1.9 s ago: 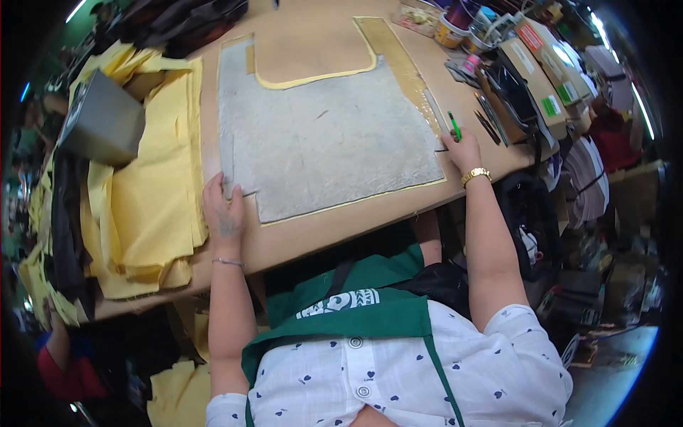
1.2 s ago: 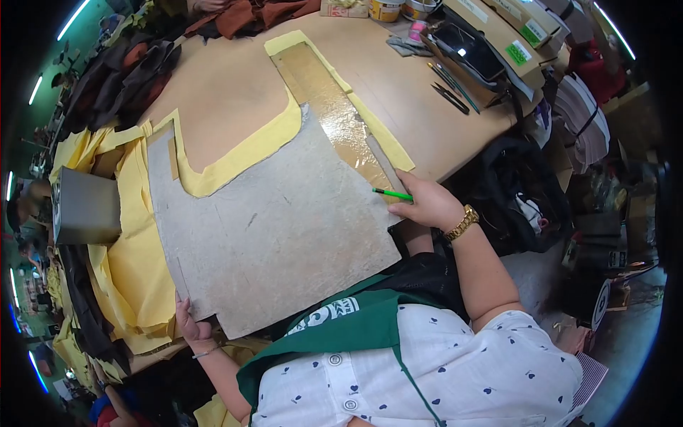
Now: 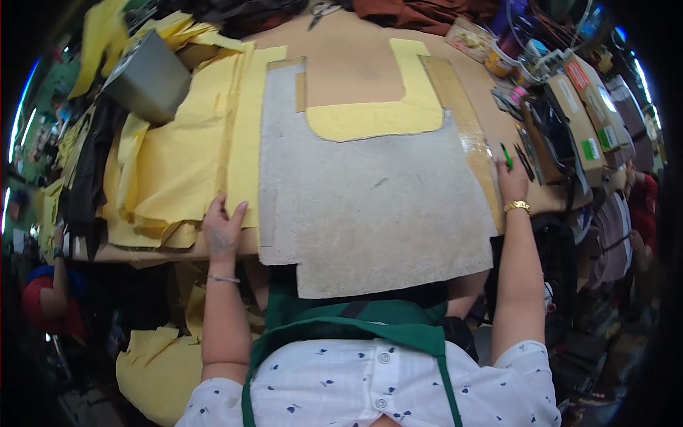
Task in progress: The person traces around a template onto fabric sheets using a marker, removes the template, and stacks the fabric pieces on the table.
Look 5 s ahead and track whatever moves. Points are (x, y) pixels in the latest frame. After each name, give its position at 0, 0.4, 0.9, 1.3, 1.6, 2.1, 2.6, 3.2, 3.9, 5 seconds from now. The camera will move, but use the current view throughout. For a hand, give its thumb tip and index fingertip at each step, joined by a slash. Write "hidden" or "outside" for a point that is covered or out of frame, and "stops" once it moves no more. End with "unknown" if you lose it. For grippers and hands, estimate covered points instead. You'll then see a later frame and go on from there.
grey cardboard template: (379, 203) (380, 195) (375, 199) (411, 191) (410, 192) (411, 187) (416, 186) (418, 161) (415, 179) (411, 192)
green marker pen: (507, 157) (508, 157) (493, 154) (516, 150) (516, 151) (516, 150) (516, 150) (518, 140) (520, 150) (518, 153)
yellow fabric sheet: (352, 121) (323, 126) (326, 125) (262, 166) (262, 168) (263, 173) (205, 199) (138, 389) hidden hidden
left hand: (243, 203)/(227, 193) (245, 203)/(234, 202) (244, 202)/(235, 202) (236, 201)/(228, 198) (238, 200)/(229, 197) (242, 180)/(233, 197) (122, 183)/(136, 162) outside (117, 301)/(108, 297) (207, 166)/(205, 167)
right hand: (499, 158)/(507, 167) (494, 156)/(506, 166) (480, 156)/(494, 162) (507, 147)/(515, 157) (507, 147)/(515, 158) (507, 148)/(514, 158) (507, 148)/(515, 155) (507, 143)/(517, 148) (510, 149)/(518, 154) (508, 151)/(516, 160)

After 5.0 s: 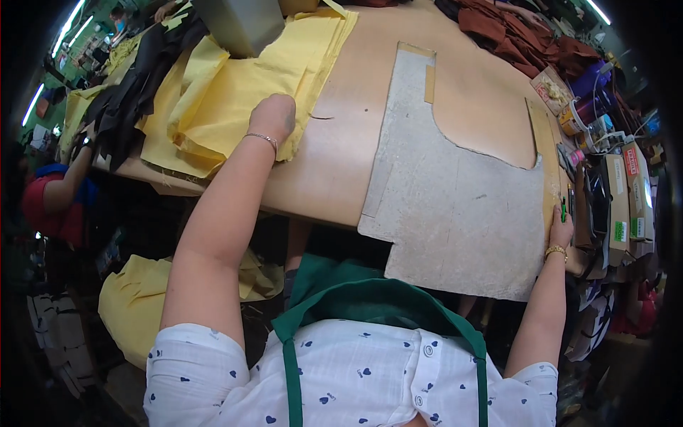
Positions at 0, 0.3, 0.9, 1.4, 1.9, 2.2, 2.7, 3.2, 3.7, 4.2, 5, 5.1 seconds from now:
grey cardboard template: (459, 208) (456, 203) (457, 210) (447, 285) (452, 289) (442, 290) (442, 290) (442, 290) (442, 290) (484, 295) (475, 296) (473, 292)
green marker pen: (563, 210) (563, 211) (563, 211) (563, 210) (566, 206) (484, 216) (542, 138) (504, 158) (549, 95) (543, 179) stops
yellow fabric sheet: (245, 96) (256, 88) (287, 84) (436, 197) (422, 197) (427, 195) (423, 189) (431, 192) (439, 188) (427, 192) (427, 188) (427, 181)
left hand: (286, 113)/(281, 114) (287, 108)/(283, 109) (390, 33)/(371, 42) (428, 197)/(433, 174) (354, 96)/(325, 96) (366, 90)/(359, 79) (374, 58)/(348, 59) (375, 45)/(360, 29) (397, 130)/(381, 103) (377, 47)/(359, 46) (389, 16)/(371, 3) (390, 17)/outside
right hand: (556, 205)/(559, 215) (557, 206)/(559, 215) (556, 205)/(558, 214) (556, 207)/(559, 213) (554, 203)/(563, 208) (489, 213)/(493, 205) (527, 133)/(533, 142) (496, 159)/(512, 165) (535, 95)/(546, 95) (539, 179)/(546, 181) stops

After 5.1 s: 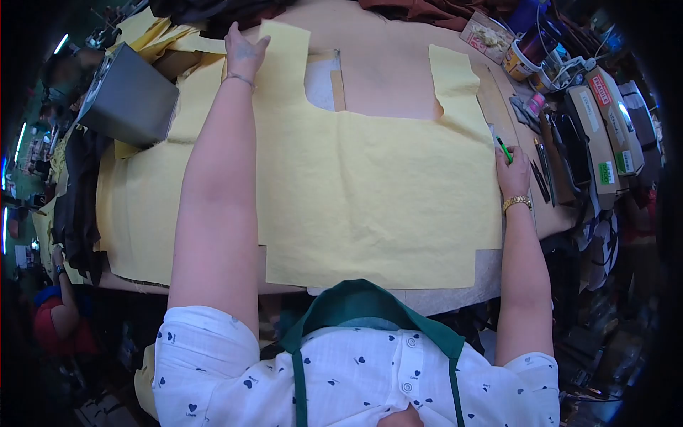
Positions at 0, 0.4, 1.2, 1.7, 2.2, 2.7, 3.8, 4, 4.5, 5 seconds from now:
grey cardboard template: (454, 298) (428, 299) (494, 277) (577, 171) (572, 197) (569, 192) (565, 168) (552, 171) (560, 175) (562, 190)
green marker pen: (505, 151) (504, 150) (556, 175) (657, 218) (609, 302) (597, 328) (600, 320) (601, 319) (603, 315) (597, 323)
yellow fabric sheet: (374, 197) (370, 189) (363, 195) (360, 190) (373, 185) (401, 187) (380, 188) (377, 184) (370, 180) (367, 176)
left hand: (268, 37)/(241, 26) (262, 163)/(237, 146) (305, 229)/(284, 199) (307, 231)/(288, 199) (420, 256)/(413, 219) (451, 68)/(441, 79) (327, 298)/(341, 275) (323, 292)/(339, 269) (316, 279)/(333, 248) (383, 267)/(411, 242)
right hand: (498, 150)/(509, 150) (499, 152)/(508, 153) (540, 183)/(538, 174) (646, 197)/(648, 195) (613, 273)/(618, 271) (600, 296)/(607, 295) (604, 290)/(606, 288) stops

